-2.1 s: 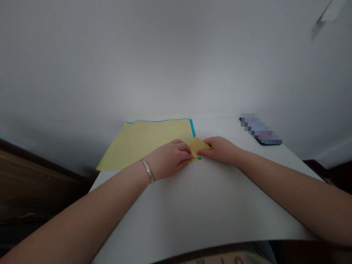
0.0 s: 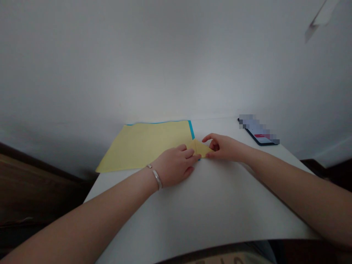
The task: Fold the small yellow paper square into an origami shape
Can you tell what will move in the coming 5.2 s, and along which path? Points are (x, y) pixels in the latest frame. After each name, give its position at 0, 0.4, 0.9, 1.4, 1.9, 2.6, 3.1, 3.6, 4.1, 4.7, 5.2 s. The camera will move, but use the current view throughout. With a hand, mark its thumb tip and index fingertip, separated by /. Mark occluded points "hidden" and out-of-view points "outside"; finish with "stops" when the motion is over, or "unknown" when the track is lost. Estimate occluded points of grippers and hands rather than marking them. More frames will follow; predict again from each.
small folded yellow paper triangle: (197, 149) (198, 149) (198, 149) (203, 152) (204, 154) (202, 154) (196, 153) (195, 149) stops
left hand: (194, 169)/(201, 159) (197, 169)/(203, 159) (197, 170)/(202, 159) (202, 181)/(206, 157) (200, 178)/(206, 160) (198, 179)/(204, 160) (195, 175)/(203, 160) (187, 156)/(189, 139) (188, 154)/(185, 157) (196, 155)/(184, 154) (194, 155)/(190, 138)
right hand: (207, 156)/(203, 145) (208, 155)/(207, 150) (208, 155)/(209, 152) (210, 157)/(210, 151) (216, 160)/(218, 156) (213, 158)/(217, 158) (210, 159)/(212, 154) (209, 159)/(211, 156) (209, 157)/(210, 156) (205, 155)/(210, 155) (205, 154)/(210, 154)

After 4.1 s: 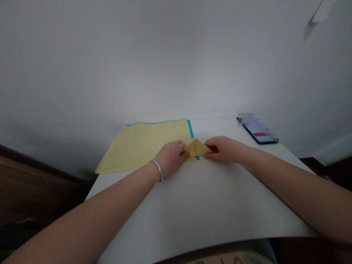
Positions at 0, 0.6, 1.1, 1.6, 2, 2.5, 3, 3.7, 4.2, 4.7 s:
small folded yellow paper triangle: (196, 148) (196, 147) (196, 147) (198, 147) (199, 148) (199, 147) (200, 148) (200, 149) (203, 152) (205, 151)
left hand: (188, 153)/(184, 156) (195, 154)/(184, 153) (194, 154)/(190, 138) (195, 155)/(198, 154) (198, 162)/(202, 155) (199, 164)/(203, 155) (201, 166)/(207, 156) (200, 165)/(208, 157) (198, 165)/(206, 159) (197, 164)/(204, 148)
right hand: (208, 156)/(209, 155) (204, 153)/(209, 154) (204, 153)/(209, 153) (205, 153)/(208, 152) (206, 153)/(211, 153) (209, 152)/(214, 153) (211, 155)/(216, 156) (213, 159)/(219, 158) (215, 160)/(217, 157) (214, 158)/(213, 153)

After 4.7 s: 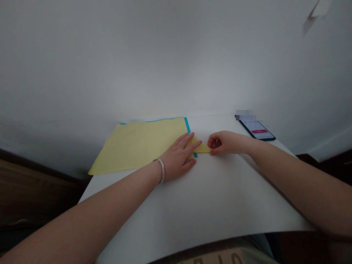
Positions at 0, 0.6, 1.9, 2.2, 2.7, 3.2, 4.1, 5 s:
small folded yellow paper triangle: (201, 147) (195, 145) stops
left hand: (193, 160)/(201, 144) (188, 153)/(191, 129) (192, 148)/(184, 154) (190, 145)/(182, 153) (191, 147)/(183, 151) (177, 149)/(176, 146) (174, 153)/(173, 150) (177, 154)/(190, 150)

